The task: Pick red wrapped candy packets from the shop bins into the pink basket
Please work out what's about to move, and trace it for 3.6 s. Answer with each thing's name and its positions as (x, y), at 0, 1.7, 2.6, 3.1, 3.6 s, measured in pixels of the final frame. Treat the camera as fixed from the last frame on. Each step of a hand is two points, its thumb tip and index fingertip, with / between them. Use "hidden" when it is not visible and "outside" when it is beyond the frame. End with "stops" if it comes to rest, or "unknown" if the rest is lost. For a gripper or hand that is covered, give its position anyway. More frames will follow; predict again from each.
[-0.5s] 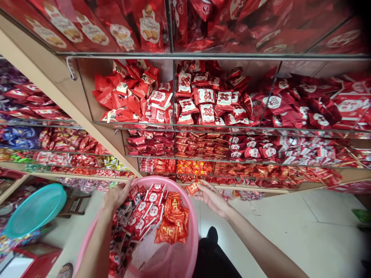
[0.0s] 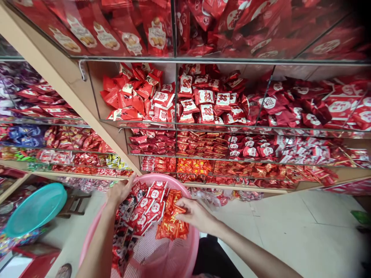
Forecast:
left hand: (136, 176)/(129, 186) (127, 192)/(127, 187) unknown
right hand: (176, 216)/(176, 211) (195, 159)/(194, 158) (197, 167)/(196, 161) (197, 167)/(195, 161) (203, 167)/(204, 160)

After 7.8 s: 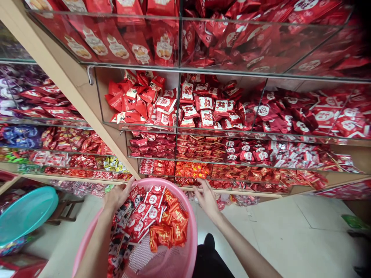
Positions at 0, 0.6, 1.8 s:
right hand: (195, 188)/(195, 179) (188, 171)/(184, 164) (184, 200)/(180, 187)

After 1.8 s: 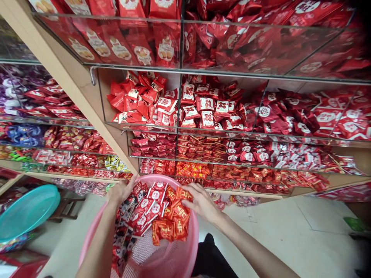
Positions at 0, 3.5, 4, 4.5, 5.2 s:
pink plastic basket: (140, 233) (136, 231) (142, 225) (142, 227) (140, 228)
red and gold candy packet: hidden hidden (206, 185) (187, 210) (178, 222)
left hand: (137, 176)/(129, 185) (129, 185)/(124, 187) (140, 173)/(132, 182) stops
right hand: (185, 199)/(181, 187) (205, 164)/(202, 165) (211, 199)/(206, 193) (198, 221)/(192, 218) (184, 241)/(186, 246)

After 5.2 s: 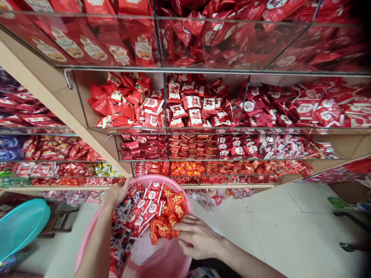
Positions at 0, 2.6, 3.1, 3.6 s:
left hand: (132, 178)/(124, 188) (120, 192)/(116, 200) unknown

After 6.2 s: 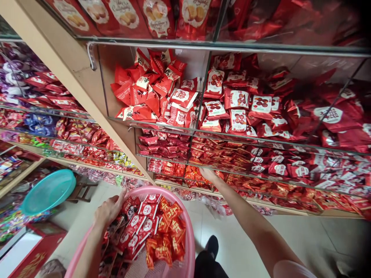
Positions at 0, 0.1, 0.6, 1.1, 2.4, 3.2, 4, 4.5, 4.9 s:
pink plastic basket: (133, 246) (133, 247) (135, 247) (141, 241) (145, 241) (143, 236) (141, 240) (141, 242) (147, 238)
red and gold candy packet: hidden hidden (200, 172) (204, 178) (181, 215) hidden hidden hidden hidden
red and gold candy packet: hidden hidden hidden hidden hidden hidden (215, 174) (219, 188) (196, 243)
left hand: (126, 195)/(122, 204) (126, 194)/(121, 205) (128, 192)/(124, 203) (138, 184)/(132, 191) (146, 178)/(139, 186) (142, 179)/(135, 184) (142, 179)/(135, 185) (141, 179)/(133, 186) (147, 175)/(138, 183)
right hand: (197, 167)/(199, 166) (197, 167)/(199, 168) (200, 172)/(200, 169) (203, 180)/(202, 173) (182, 221)/(179, 213) (217, 173)/(220, 171) (216, 174)/(220, 172) (219, 192)/(222, 185) (201, 259)/(194, 236)

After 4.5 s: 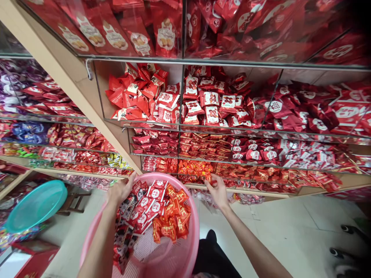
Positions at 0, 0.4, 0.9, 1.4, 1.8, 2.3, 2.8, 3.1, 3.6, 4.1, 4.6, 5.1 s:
red and gold candy packet: (208, 178) (189, 223) (182, 222) (182, 224) (182, 224) (182, 224) (182, 224) (182, 224) hidden hidden hidden hidden
red and gold candy packet: hidden hidden hidden hidden hidden (203, 166) (191, 208) (185, 214) hidden hidden hidden hidden
left hand: (136, 175)/(130, 184) (142, 171)/(134, 180) (140, 172)/(133, 180) (141, 170)/(135, 180) (135, 173)/(130, 183) (138, 172)/(132, 182) (142, 172)/(135, 181) (138, 174)/(133, 183) (139, 174)/(133, 182) (140, 171)/(133, 181) (140, 171)/(134, 180) (130, 180)/(124, 189)
right hand: (207, 180)/(210, 174) (193, 233)/(185, 215) (185, 230)/(177, 217) (202, 174)/(204, 172) (196, 162)/(203, 164) (202, 170)/(209, 165) (195, 216)/(190, 196) (187, 236)/(174, 224) (186, 232)/(178, 224) (190, 226)/(181, 221) (205, 185)/(201, 179) unknown

